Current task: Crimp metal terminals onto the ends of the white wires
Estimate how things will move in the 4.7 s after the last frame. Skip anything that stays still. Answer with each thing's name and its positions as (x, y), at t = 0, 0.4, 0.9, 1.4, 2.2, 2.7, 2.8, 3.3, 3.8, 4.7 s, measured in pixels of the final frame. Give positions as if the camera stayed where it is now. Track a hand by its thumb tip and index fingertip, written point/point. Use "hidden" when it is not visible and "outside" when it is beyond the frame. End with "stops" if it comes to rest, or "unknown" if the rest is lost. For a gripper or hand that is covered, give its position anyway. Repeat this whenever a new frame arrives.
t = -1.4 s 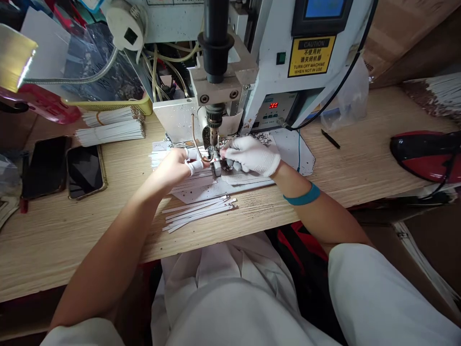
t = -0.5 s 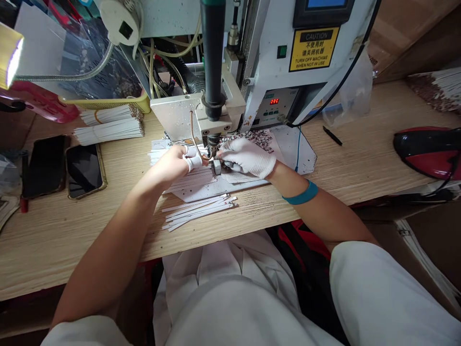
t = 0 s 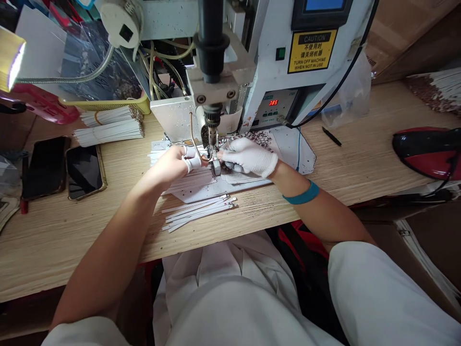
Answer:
white wire strip: (200, 159) (202, 175) (201, 174) (207, 234) hidden hidden hidden hidden hidden hidden
white wire strip: hidden hidden hidden hidden hidden (198, 172) (198, 171) (196, 160) stops
small metal terminal: (217, 156) (223, 169) (219, 172) (229, 208) hidden hidden hidden hidden hidden hidden
small metal terminal: hidden hidden hidden hidden (227, 152) (224, 149) (222, 149) (216, 154) stops
left hand: (206, 164)/(201, 168) (212, 179)/(203, 182) (216, 179)/(209, 185) (202, 186)/(202, 187) (199, 180)/(198, 182) (188, 179)/(200, 176) (193, 178)/(200, 175) (205, 164)/(197, 169) stops
right hand: (219, 153)/(225, 159) (231, 149)/(235, 155) (220, 170)/(227, 178) (241, 156)/(236, 158) (229, 151)/(229, 150) (225, 154)/(228, 148) (224, 156)/(225, 149) (219, 156)/(219, 151) stops

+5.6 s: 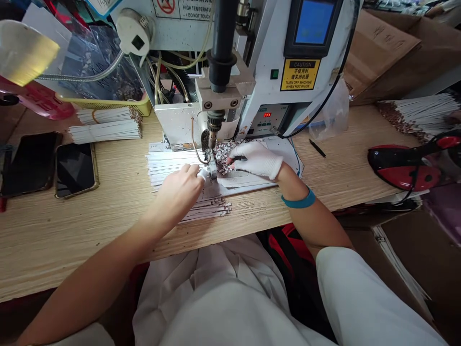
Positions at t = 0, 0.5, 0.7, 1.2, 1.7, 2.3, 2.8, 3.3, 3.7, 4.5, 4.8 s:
white wire strip: hidden (196, 168) (198, 170) (196, 165) (195, 164) (196, 163) (197, 162) (197, 162) (194, 186) hidden hidden
small metal terminal: hidden hidden hidden (225, 159) (219, 155) (213, 158) (214, 159) (214, 159) hidden hidden hidden
left hand: (192, 182)/(194, 188) (198, 173)/(195, 174) (198, 177)/(196, 180) (202, 169)/(193, 176) (206, 168)/(197, 173) (207, 167)/(196, 173) (206, 168)/(197, 172) (206, 168)/(197, 172) (198, 185)/(198, 185) (193, 173)/(195, 173) (204, 169)/(196, 175)
right hand: (233, 165)/(230, 166) (232, 157)/(234, 157) (238, 156)/(236, 157) (229, 160)/(228, 159) (221, 155)/(221, 154) (213, 160)/(216, 155) (213, 161)/(217, 156) (213, 162)/(218, 155) (236, 151)/(233, 149) (230, 154)/(227, 154) (227, 152)/(225, 153)

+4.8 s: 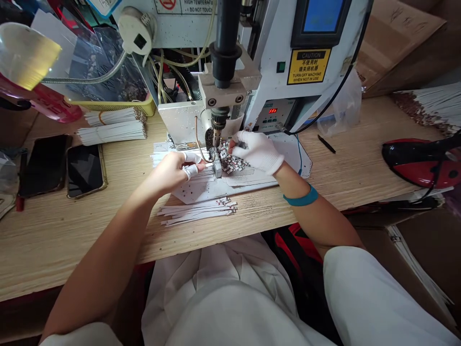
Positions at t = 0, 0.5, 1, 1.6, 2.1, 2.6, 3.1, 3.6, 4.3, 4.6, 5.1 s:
small metal terminal: (229, 150) (217, 157) (218, 157) (218, 157) hidden hidden hidden hidden hidden hidden hidden
small metal terminal: hidden hidden hidden hidden hidden (230, 148) (219, 156) (218, 157) (218, 157) (221, 151) (220, 156)
left hand: (208, 168)/(200, 174) (209, 168)/(204, 171) (208, 165)/(202, 170) (208, 165)/(204, 170) (203, 182)/(202, 180) (202, 172)/(202, 172) (206, 165)/(201, 168) (208, 166)/(199, 171) stops
right hand: (232, 150)/(230, 151) (221, 159)/(220, 154) (220, 159)/(222, 153) (219, 160)/(222, 153) (238, 149)/(235, 151) (234, 151)/(231, 148) (220, 158)/(220, 154) (219, 159)/(221, 154) (219, 160)/(222, 154) (225, 152)/(227, 148) (221, 156)/(222, 154)

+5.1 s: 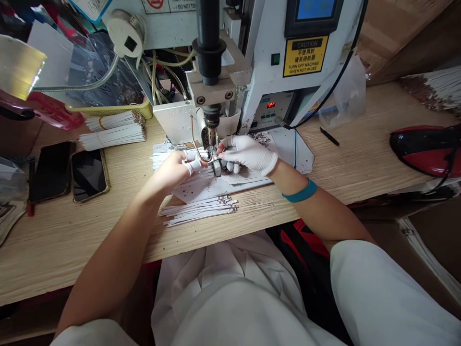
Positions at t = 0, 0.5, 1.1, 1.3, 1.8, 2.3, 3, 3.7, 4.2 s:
white wire strip: (199, 161) (199, 160) (199, 160) (199, 160) (202, 187) hidden hidden hidden hidden
white wire strip: hidden hidden hidden hidden hidden (199, 172) (196, 161) stops
small metal terminal: hidden hidden hidden hidden hidden (232, 147) (217, 154) stops
left hand: (208, 167)/(201, 170) (207, 165)/(202, 168) (205, 166)/(203, 167) (205, 165)/(203, 167) (202, 188)/(206, 187) (200, 178)/(201, 179) (207, 165)/(202, 168) (207, 167)/(202, 167) (207, 167)/(198, 168)
right hand: (219, 155)/(220, 152) (219, 158)/(219, 152) (218, 157)/(219, 151) (217, 158)/(219, 151) (242, 145)/(239, 146) (233, 148)/(232, 148) (219, 159)/(219, 152) stops

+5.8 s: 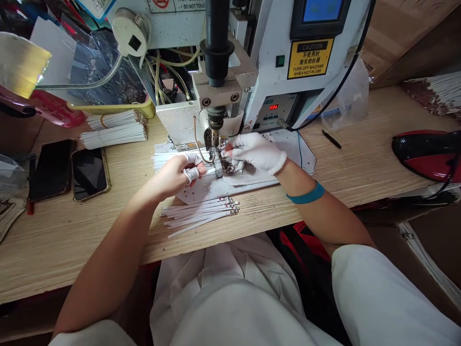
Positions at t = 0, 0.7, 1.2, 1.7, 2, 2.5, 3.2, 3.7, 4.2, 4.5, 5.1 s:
white wire strip: (199, 168) (201, 162) (201, 162) (201, 162) (202, 195) hidden hidden hidden hidden hidden hidden
white wire strip: hidden hidden hidden hidden hidden (204, 170) (199, 165) (201, 163) (202, 163) (202, 163) (202, 194)
small metal terminal: hidden hidden hidden hidden hidden (229, 159) (220, 155) (218, 157) (218, 157) (218, 157) (223, 202)
left hand: (209, 171)/(199, 178) (209, 167)/(204, 170) (207, 168)/(200, 169) (209, 169)/(202, 172) (204, 195)/(209, 194) (206, 173)/(206, 174) (206, 165)/(204, 166) (213, 167)/(208, 170) (213, 167)/(206, 168) (212, 167)/(203, 169) (207, 196)/(210, 193)
right hand: (227, 154)/(226, 153) (219, 159)/(220, 154) (219, 159)/(222, 154) (224, 152)/(224, 148) (240, 151)/(237, 151) (233, 159)/(231, 159) (222, 158)/(221, 153) (219, 159)/(220, 154) (218, 160)/(221, 153) (218, 160)/(221, 153) (243, 150)/(238, 150)

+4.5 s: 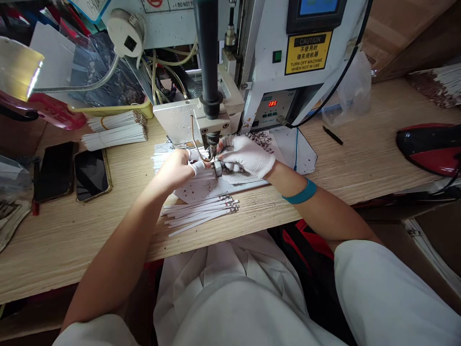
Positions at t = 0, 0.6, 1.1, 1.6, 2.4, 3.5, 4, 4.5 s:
white wire strip: (200, 162) (202, 193) (197, 237) (197, 237) (197, 237) (205, 239) hidden hidden
white wire strip: hidden hidden (201, 172) (197, 165) (200, 162) (207, 222) hidden hidden
small metal terminal: (217, 156) (222, 200) (228, 245) (228, 245) (228, 245) (225, 244) hidden hidden
small metal terminal: hidden hidden (231, 149) (217, 155) (217, 156) hidden hidden hidden
small metal terminal: hidden hidden hidden hidden hidden hidden (231, 154) (217, 154)
left hand: (211, 166)/(202, 168) (206, 195)/(209, 192) (193, 178)/(199, 179) (206, 167)/(201, 172) (207, 167)/(203, 170) (209, 223)/(206, 226) (195, 179)/(199, 180) (200, 168)/(198, 173)
right hand: (217, 159)/(220, 151) (241, 148)/(236, 148) (233, 150)/(231, 150) (220, 159)/(219, 154) (219, 159)/(220, 153) (244, 148)/(239, 149) (234, 154)/(235, 157) (220, 157)/(218, 153)

